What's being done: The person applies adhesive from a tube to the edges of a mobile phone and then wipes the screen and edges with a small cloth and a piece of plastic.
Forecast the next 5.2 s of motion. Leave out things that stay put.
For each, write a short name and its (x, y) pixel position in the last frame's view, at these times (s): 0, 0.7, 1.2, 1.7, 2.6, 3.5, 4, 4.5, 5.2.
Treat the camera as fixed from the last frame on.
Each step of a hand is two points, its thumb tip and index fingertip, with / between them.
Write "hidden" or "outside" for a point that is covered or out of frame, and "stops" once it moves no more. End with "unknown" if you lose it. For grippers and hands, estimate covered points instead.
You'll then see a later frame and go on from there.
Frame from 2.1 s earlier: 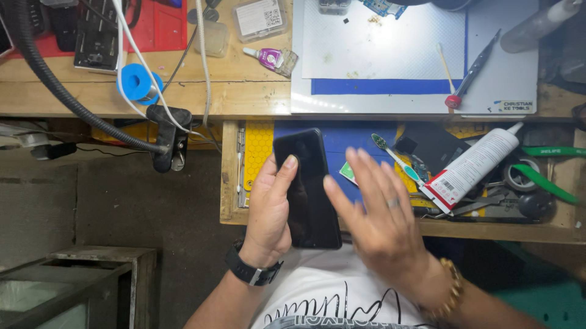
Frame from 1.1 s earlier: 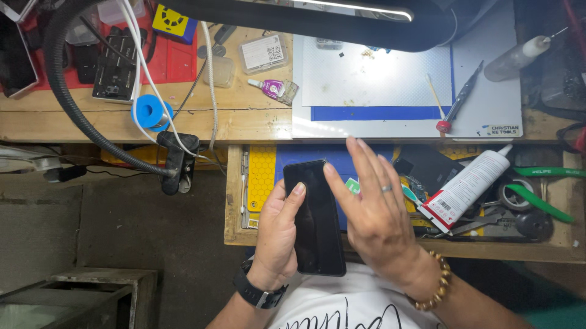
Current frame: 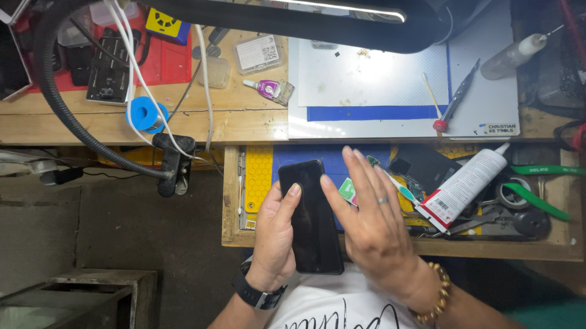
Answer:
black smartphone: (311, 217) (311, 221) (315, 223) (315, 217) (318, 224) (323, 219) stops
left hand: (297, 187)/(306, 175) (299, 190)/(308, 179) (304, 190)/(313, 181) (304, 184)/(314, 176) (311, 186)/(325, 180) (324, 193)/(324, 176) (322, 189)/(327, 178) stops
right hand: (350, 201)/(327, 171) (353, 182)/(334, 154) (366, 168)/(366, 173) (330, 230)/(332, 176) (355, 174)/(349, 149) (338, 195)/(345, 157) (336, 220)/(353, 179) (319, 257)/(346, 188) (311, 265)/(343, 181)

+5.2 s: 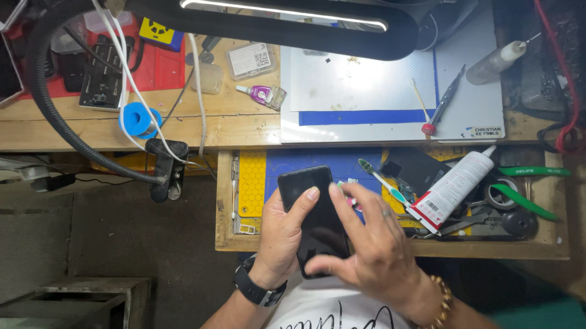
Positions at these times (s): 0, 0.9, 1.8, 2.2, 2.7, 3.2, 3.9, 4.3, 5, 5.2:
black smartphone: (314, 222) (316, 222) (313, 228) (312, 232) (315, 238) (313, 234) (310, 232) (310, 231) (313, 238) (311, 239)
left hand: (315, 190)/(319, 178) (316, 191)/(322, 178) (312, 193)/(319, 180) (313, 197)/(320, 183) (317, 202)/(326, 190) (314, 199)/(324, 187) (311, 197)/(320, 184) (310, 196)/(319, 183) (315, 203)/(322, 191) (314, 204)/(321, 191)
right hand: (305, 268)/(336, 184) (307, 272)/(338, 183) (323, 251)/(334, 179) (317, 248)/(331, 177) (329, 240)/(334, 180) (329, 267)/(341, 191) (321, 262)/(335, 181) (320, 262)/(333, 181) (330, 250)/(328, 182) (336, 241)/(330, 185)

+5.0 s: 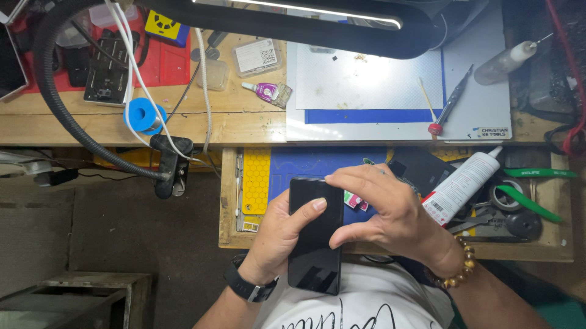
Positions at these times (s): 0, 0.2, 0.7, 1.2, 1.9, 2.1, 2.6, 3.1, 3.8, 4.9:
black smartphone: (316, 236) (314, 237) (312, 238) (315, 236) (315, 229) (313, 229) (311, 228) (307, 220) (303, 202) (300, 174)
left hand: (319, 201)/(325, 189) (317, 202)/(325, 189) (317, 203)/(324, 191) (323, 203)/(331, 193) (324, 198)/(330, 188) (321, 196)/(328, 186) (315, 189)/(322, 180) (309, 184)/(317, 172) (301, 170)/(308, 158) (292, 139)/(297, 131)
right hand: (333, 248)/(333, 180) (340, 239)/(334, 183) (347, 206)/(338, 180) (354, 195)/(347, 180) (370, 162)/(365, 172) (374, 183)/(372, 168) (352, 207)/(338, 184) (346, 206)/(333, 181) (345, 204)/(326, 181) (332, 236)/(337, 209)

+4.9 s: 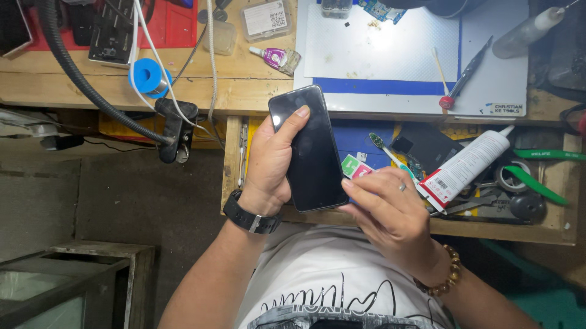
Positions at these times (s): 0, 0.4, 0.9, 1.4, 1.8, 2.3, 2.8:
right hand: (339, 210)/(346, 182) (342, 208)/(346, 176) (341, 211)/(347, 184) (339, 211)/(347, 186) (340, 208)/(348, 189) (359, 215)/(365, 207) (345, 190)/(339, 169)

